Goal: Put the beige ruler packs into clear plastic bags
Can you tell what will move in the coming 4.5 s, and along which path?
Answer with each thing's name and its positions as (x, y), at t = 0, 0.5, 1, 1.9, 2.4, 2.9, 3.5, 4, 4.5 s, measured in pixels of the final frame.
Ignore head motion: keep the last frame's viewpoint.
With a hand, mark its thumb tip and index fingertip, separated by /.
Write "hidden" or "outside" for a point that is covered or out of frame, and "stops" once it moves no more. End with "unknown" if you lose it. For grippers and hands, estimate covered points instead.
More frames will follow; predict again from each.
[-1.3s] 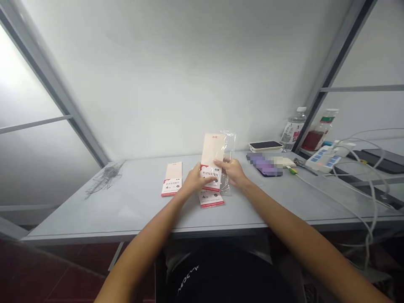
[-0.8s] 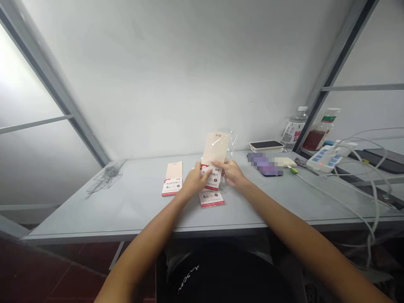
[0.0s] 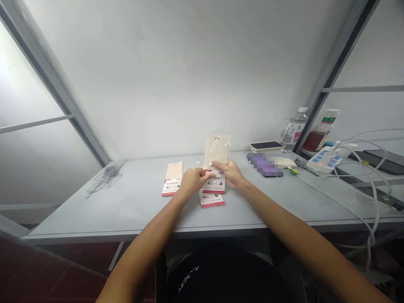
beige ruler pack with red-and-white label: (216, 164) (217, 165) (216, 168) (214, 170) (213, 169) (214, 170) (214, 171) (207, 182) (208, 187)
clear plastic bag: (217, 162) (215, 165) (214, 168) (213, 169) (213, 168) (213, 169) (213, 169) (207, 181) (208, 186)
left hand: (214, 175)/(201, 181) (205, 163)/(200, 168) (203, 159)/(206, 170) (209, 163)/(207, 175) (208, 163)/(207, 176) (209, 165)/(208, 177) (210, 167)/(206, 178) (204, 181)/(195, 190) (194, 175)/(186, 180)
right hand: (213, 162)/(212, 162) (213, 162)/(212, 160) (212, 167)/(211, 165) (211, 168)/(209, 169) (210, 169)/(209, 170) (211, 169)/(209, 169) (212, 166)/(210, 170) (208, 181)/(211, 181) (210, 181)/(213, 176)

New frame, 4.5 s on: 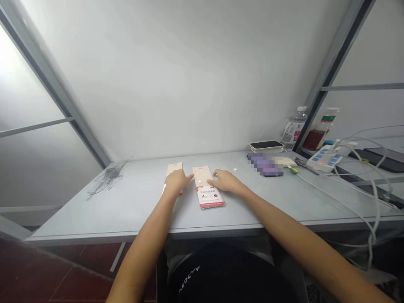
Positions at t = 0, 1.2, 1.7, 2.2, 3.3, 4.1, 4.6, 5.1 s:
beige ruler pack with red-and-white label: (173, 178) (179, 176) (178, 170) (218, 163) (192, 155) (198, 156) stops
clear plastic bag: (241, 177) (241, 177) (239, 176) (213, 164) (211, 156) (213, 154) (216, 153) (216, 161)
left hand: (194, 175)/(185, 181) (186, 184)/(171, 172) (180, 170)/(171, 158) (210, 168)/(211, 168) (190, 158)/(190, 159) (201, 163)/(198, 159) (202, 164)/(194, 159) (199, 162)/(195, 158)
right hand: (209, 181)/(213, 176) (227, 177)/(242, 172) (226, 173)/(237, 164) (212, 169)/(213, 167) (213, 159)/(211, 160) (209, 165)/(209, 157) (212, 162)/(212, 154) (212, 165)/(210, 161)

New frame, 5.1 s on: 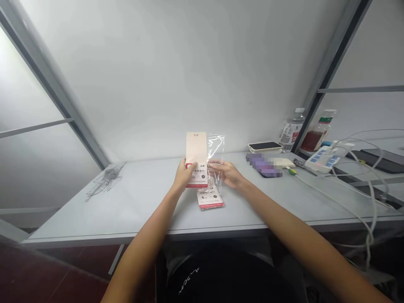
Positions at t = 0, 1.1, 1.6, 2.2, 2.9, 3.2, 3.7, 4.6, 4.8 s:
beige ruler pack with red-and-white label: (196, 160) (199, 163) (199, 171) (200, 178) (200, 179) (200, 179) (201, 175) (202, 170) (202, 172)
clear plastic bag: (215, 162) (215, 172) (216, 172) (217, 177) (217, 177) (218, 177) (219, 174) (220, 170) (220, 175)
left hand: (198, 163)/(194, 159) (201, 166)/(191, 152) (198, 162)/(189, 152) (200, 163)/(199, 158) (200, 163)/(199, 160) (201, 164)/(201, 162) (207, 173)/(190, 152) stops

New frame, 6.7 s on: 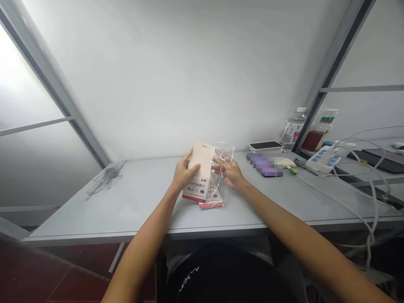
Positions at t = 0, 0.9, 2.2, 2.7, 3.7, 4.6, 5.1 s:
beige ruler pack with red-and-white label: (199, 172) (198, 170) (203, 163) (204, 163) (210, 160) (213, 168) (216, 168)
clear plastic bag: (220, 172) (215, 170) (220, 165) (221, 165) (224, 164) (216, 168) (213, 168)
left hand: (200, 165)/(192, 149) (200, 162)/(191, 150) (209, 171)/(202, 170) (205, 167)/(200, 168) (207, 172)/(207, 175) (208, 174)/(206, 177) (208, 170)/(208, 175)
right hand: (216, 158)/(216, 152) (209, 165)/(209, 164) (212, 163)/(211, 161) (213, 164)/(209, 162) (215, 161)/(214, 159) (211, 172)/(208, 169) (213, 167)/(209, 167)

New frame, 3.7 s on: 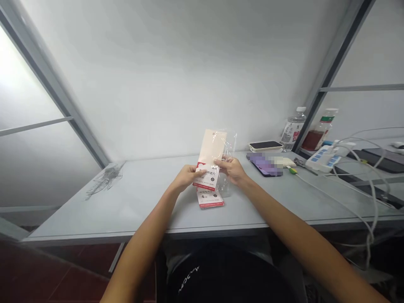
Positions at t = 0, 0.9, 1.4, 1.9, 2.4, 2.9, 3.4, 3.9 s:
beige ruler pack with red-and-white label: (210, 160) (213, 168) (216, 168) (214, 167) (213, 170) stops
clear plastic bag: (223, 163) (216, 168) (213, 168) (213, 167) (212, 168) (212, 170) stops
right hand: (215, 161)/(214, 159) (211, 172)/(208, 168) (212, 167)/(209, 167) (209, 168)/(207, 167) (208, 171)/(205, 170) (211, 167)/(209, 171) stops

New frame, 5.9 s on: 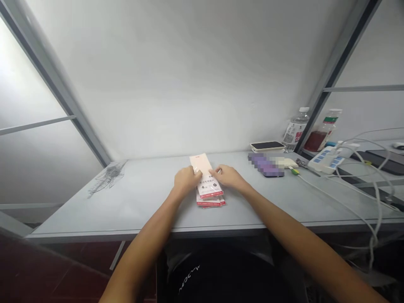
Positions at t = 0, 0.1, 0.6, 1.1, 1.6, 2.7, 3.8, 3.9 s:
beige ruler pack with red-and-white label: (206, 175) (209, 172) (211, 173) (213, 177) (213, 172) (188, 170) (173, 179) (173, 179)
clear plastic bag: (206, 175) (209, 172) (211, 173) (212, 177) (211, 172) (234, 172) (238, 181) (239, 181)
left hand: (199, 173)/(195, 178) (201, 171)/(197, 177) (204, 169)/(202, 178) (206, 169)/(204, 179) (197, 163)/(196, 173) (181, 163)/(181, 167) (204, 176)/(193, 180) (206, 179)/(198, 183)
right hand: (209, 172)/(214, 176) (207, 172)/(209, 177) (207, 173)/(205, 175) (209, 173)/(207, 175) (210, 168)/(207, 168) (223, 162)/(226, 162) (231, 171)/(238, 166) (231, 167)/(235, 164)

